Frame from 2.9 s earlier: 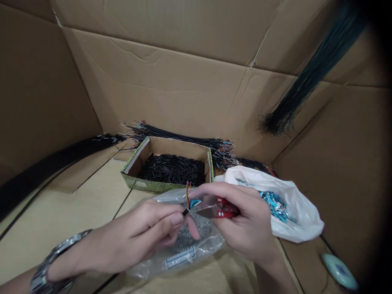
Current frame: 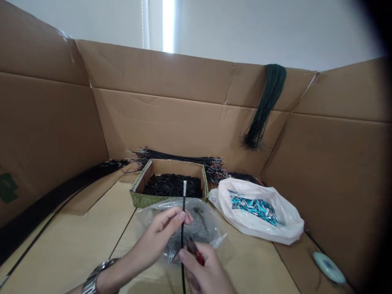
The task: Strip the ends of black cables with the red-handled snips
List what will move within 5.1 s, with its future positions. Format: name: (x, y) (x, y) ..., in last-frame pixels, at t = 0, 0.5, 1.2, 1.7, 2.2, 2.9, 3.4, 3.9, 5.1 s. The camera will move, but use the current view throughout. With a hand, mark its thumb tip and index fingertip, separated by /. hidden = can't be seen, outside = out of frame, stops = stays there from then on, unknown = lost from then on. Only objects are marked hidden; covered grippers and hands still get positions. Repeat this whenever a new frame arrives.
black cable: (183, 237) (182, 199) (183, 197) (182, 199) (175, 198) (179, 196) (180, 199) (181, 197) (181, 227)
red-handled snips: (195, 252) (208, 185) (208, 179) (212, 181) (210, 185) (204, 190) (203, 185) (211, 185) (215, 203)
left hand: (189, 213)/(190, 226) (181, 201)/(182, 218) (179, 202)/(181, 217) (180, 198)/(181, 216) (175, 192)/(175, 211) (176, 196)/(174, 215) (176, 201)/(173, 219) (179, 197)/(173, 217) (185, 218)/(160, 241)
right hand: (182, 250)/(178, 258) (205, 171)/(202, 193) (201, 176)/(197, 190) (196, 183)/(201, 194) (192, 181)/(192, 189) (187, 186)/(189, 192) (190, 188)/(197, 197) (189, 190)/(188, 183) (203, 226)/(202, 224)

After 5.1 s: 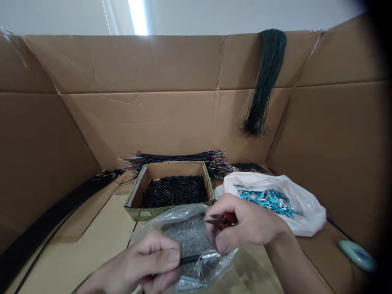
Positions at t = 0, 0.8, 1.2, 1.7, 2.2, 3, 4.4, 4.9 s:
black cable: (184, 261) (172, 263) (160, 236) (164, 230) (165, 227) (166, 228) (157, 243) (171, 263)
red-handled snips: (224, 219) (197, 231) (228, 194) (207, 205) (207, 222) (201, 229) (248, 256) (218, 240)
left hand: (186, 250)/(158, 283) (172, 256)/(154, 286) (170, 212)/(174, 234) (171, 218)/(176, 234) (169, 216)/(173, 233) (175, 221)/(173, 244) (169, 255)/(152, 273) (190, 249)/(174, 273)
right hand: (212, 261)/(211, 251) (176, 264)/(183, 261) (201, 193)/(200, 190) (185, 204)/(183, 201) (185, 215)/(182, 217) (188, 214)/(186, 217) (228, 260)/(217, 237) (210, 245)/(222, 263)

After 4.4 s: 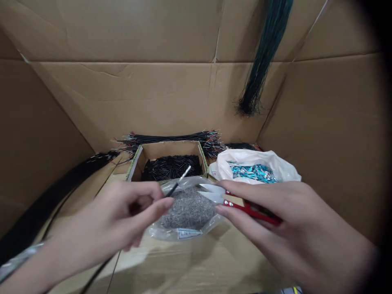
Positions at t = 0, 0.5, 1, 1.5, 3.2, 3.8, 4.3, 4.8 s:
black cable: (159, 204) (172, 221) (173, 220) (169, 220) (174, 219) stops
red-handled snips: (236, 203) (211, 201) (203, 198) (196, 200) (197, 202) (211, 202) (205, 204) (208, 204)
left hand: (170, 211)/(157, 225) (188, 210)/(174, 228) (188, 209)/(175, 230) (183, 208)/(180, 222) (185, 207)/(181, 221) (182, 204)/(179, 215) (186, 209)/(182, 221) (185, 203)/(180, 223)
right hand: (220, 207)/(211, 194) (204, 205)/(214, 217) (197, 202)/(205, 213) (196, 204)/(196, 208) (199, 207)/(198, 213) (209, 204)/(211, 212) (203, 205)/(204, 213) (208, 207)/(210, 214)

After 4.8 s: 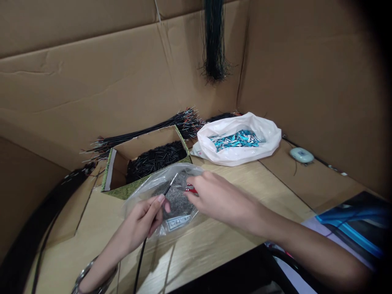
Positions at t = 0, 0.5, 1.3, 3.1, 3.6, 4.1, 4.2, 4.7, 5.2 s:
black cable: (155, 214) (160, 219) (155, 219) (203, 210) (198, 211) (139, 209) (132, 207) (124, 199) (135, 203)
red-handled snips: (190, 189) (184, 189) (179, 188) hidden hidden (210, 192) (202, 183) (174, 157) (181, 158)
left hand: (165, 196)/(168, 215) (173, 198)/(174, 218) (167, 196)/(167, 218) (200, 226)/(195, 236) (199, 230)/(191, 246) (149, 197)/(153, 209) (142, 192)/(152, 205) (128, 189)/(148, 187) (138, 199)/(148, 189)
right hand: (189, 192)/(194, 197) (184, 194)/(187, 203) (186, 196)/(187, 202) unknown

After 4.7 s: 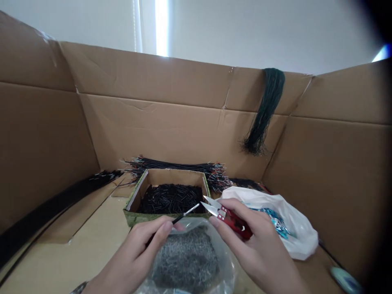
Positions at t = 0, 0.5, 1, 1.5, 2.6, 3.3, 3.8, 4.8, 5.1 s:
black cable: (162, 231) (163, 240) (161, 250) (160, 251) (167, 252) (170, 250) (169, 245) (175, 250) (177, 247)
red-handled snips: (228, 217) (234, 222) (232, 227) (220, 233) (201, 254) (206, 244) (211, 238) (209, 236) (223, 222)
left hand: (172, 224)/(182, 230) (170, 238)/(176, 230) (178, 243)/(182, 255) (181, 244)/(183, 258) (174, 255)/(177, 275) (177, 249)/(181, 265) (178, 237)/(179, 257) (186, 239)/(185, 258) (186, 237)/(187, 258)
right hand: (214, 218)/(210, 214) (222, 224)/(217, 212) (217, 230)/(211, 228) (217, 239)/(202, 231) (197, 248)/(186, 251) (197, 246)/(191, 246) (207, 240)/(201, 238) (213, 240)/(209, 241) (208, 220)/(214, 226)

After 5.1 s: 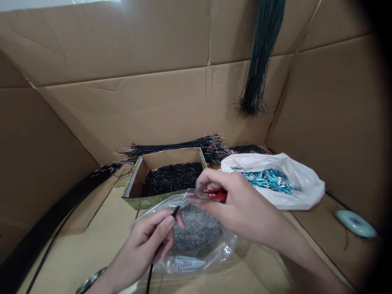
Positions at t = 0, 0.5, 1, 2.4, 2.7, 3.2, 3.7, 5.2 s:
black cable: (167, 226) (160, 224) (162, 230) (164, 233) (150, 230) (152, 233) (154, 235) (156, 233)
red-handled snips: (209, 196) (199, 198) (198, 199) (194, 200) (200, 194) (195, 204) (196, 204) (200, 203)
left hand: (174, 216)/(180, 233) (171, 218)/(173, 217) (170, 216)/(180, 230) (166, 223)/(175, 244) (153, 208)/(164, 227) (160, 212)/(169, 226) (163, 211)/(171, 228) (162, 213)/(169, 233)
right hand: (192, 197)/(200, 201) (192, 203)/(184, 209) (188, 205)/(179, 205) (176, 215)/(174, 207) (181, 204)/(176, 195) (179, 212)/(184, 226) (183, 210)/(173, 208) (183, 209)/(180, 216)

